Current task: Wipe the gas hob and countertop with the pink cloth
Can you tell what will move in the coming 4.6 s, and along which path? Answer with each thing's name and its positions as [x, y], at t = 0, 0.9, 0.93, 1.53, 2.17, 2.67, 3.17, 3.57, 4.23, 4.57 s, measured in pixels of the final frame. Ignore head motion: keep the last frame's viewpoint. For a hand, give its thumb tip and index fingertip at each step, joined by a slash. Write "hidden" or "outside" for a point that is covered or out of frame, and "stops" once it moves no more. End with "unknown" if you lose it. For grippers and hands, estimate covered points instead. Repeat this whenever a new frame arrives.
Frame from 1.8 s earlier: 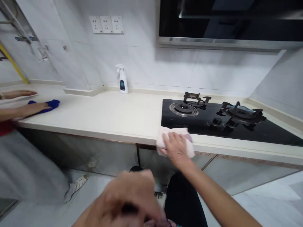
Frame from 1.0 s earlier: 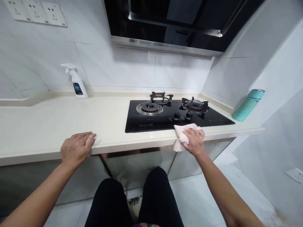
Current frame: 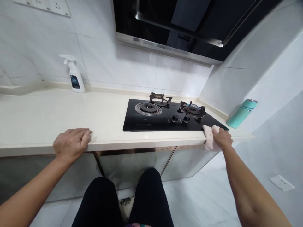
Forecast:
pink cloth: [211, 137] [148, 134] [151, 132] [148, 127] hidden hidden [130, 131] [118, 141] [94, 143] [111, 145]
left hand: [88, 132]/[89, 133] [88, 135]/[91, 137] [88, 136]/[91, 137] [88, 139]/[93, 137] [85, 144]/[92, 141] [86, 145]/[91, 142] [86, 147]/[92, 143] [87, 147]/[90, 140] [97, 146]/[96, 132] [124, 151]/[120, 134]
right hand: [213, 130]/[217, 130] [145, 118]/[146, 117] [149, 116]/[150, 114] [140, 122]/[142, 118] unknown

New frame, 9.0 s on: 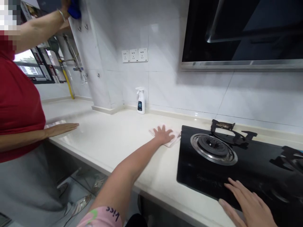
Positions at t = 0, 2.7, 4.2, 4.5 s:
pink cloth: [166, 136] [114, 170] [178, 204] [119, 177]
left hand: [175, 136]/[171, 131] [118, 162]/[112, 157] [101, 157]/[105, 158] [97, 158]/[106, 157]

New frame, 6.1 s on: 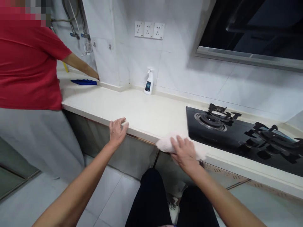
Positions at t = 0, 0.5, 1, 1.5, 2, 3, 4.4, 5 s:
pink cloth: [176, 146] [157, 141] [149, 139] [94, 121] [133, 133] [196, 145] [207, 152] [286, 179]
left hand: [129, 125]/[128, 120] [159, 152]/[163, 135] [154, 150]/[154, 137] [99, 128]/[101, 116] [139, 142]/[143, 131] [177, 142]/[184, 138] [179, 130]/[175, 132] [177, 129]/[173, 131]
right hand: [174, 153]/[171, 139] [174, 148]/[172, 135] [182, 155]/[184, 142] [181, 153]/[187, 139] [180, 153]/[184, 142] [177, 149]/[182, 136] [194, 157]/[199, 147] [282, 181]/[283, 172]

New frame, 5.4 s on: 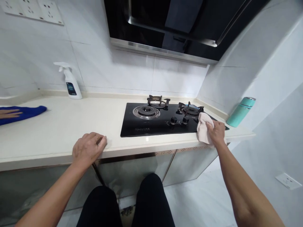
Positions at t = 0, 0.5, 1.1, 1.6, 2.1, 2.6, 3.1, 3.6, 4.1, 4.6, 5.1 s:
pink cloth: [206, 128] [179, 136] [160, 126] [123, 136] [154, 143] [195, 138] [123, 145] [183, 140] [220, 138] [178, 148] [203, 133]
right hand: [207, 123]/[208, 121] [176, 130]/[177, 130] [151, 122]/[156, 119] [109, 136]/[115, 131] [147, 141]/[152, 138] [187, 133]/[192, 132] [113, 160]/[112, 148] [182, 148]/[180, 141] [212, 145]/[220, 134] [179, 157]/[182, 146] [211, 127]/[213, 125]

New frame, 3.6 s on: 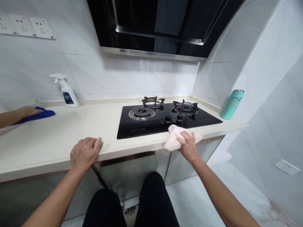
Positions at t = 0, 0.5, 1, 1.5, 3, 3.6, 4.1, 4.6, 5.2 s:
pink cloth: [179, 137] [214, 132] [174, 145] [197, 128] [198, 133] [123, 150] [123, 154] [122, 134] [129, 140]
left hand: [99, 140]/[99, 145] [101, 140]/[99, 144] [101, 140]/[100, 144] [102, 140]/[101, 145] [102, 141]/[102, 145] [104, 141]/[104, 146] [114, 148]/[113, 146] [107, 134]/[112, 132] [146, 139]/[141, 131]
right hand: [178, 146]/[176, 139] [208, 139]/[213, 128] [175, 154]/[178, 143] [203, 122]/[206, 120] [199, 141]/[197, 132] [128, 159]/[125, 149] [133, 152]/[130, 139] [139, 138]/[135, 134] [149, 132]/[148, 132]

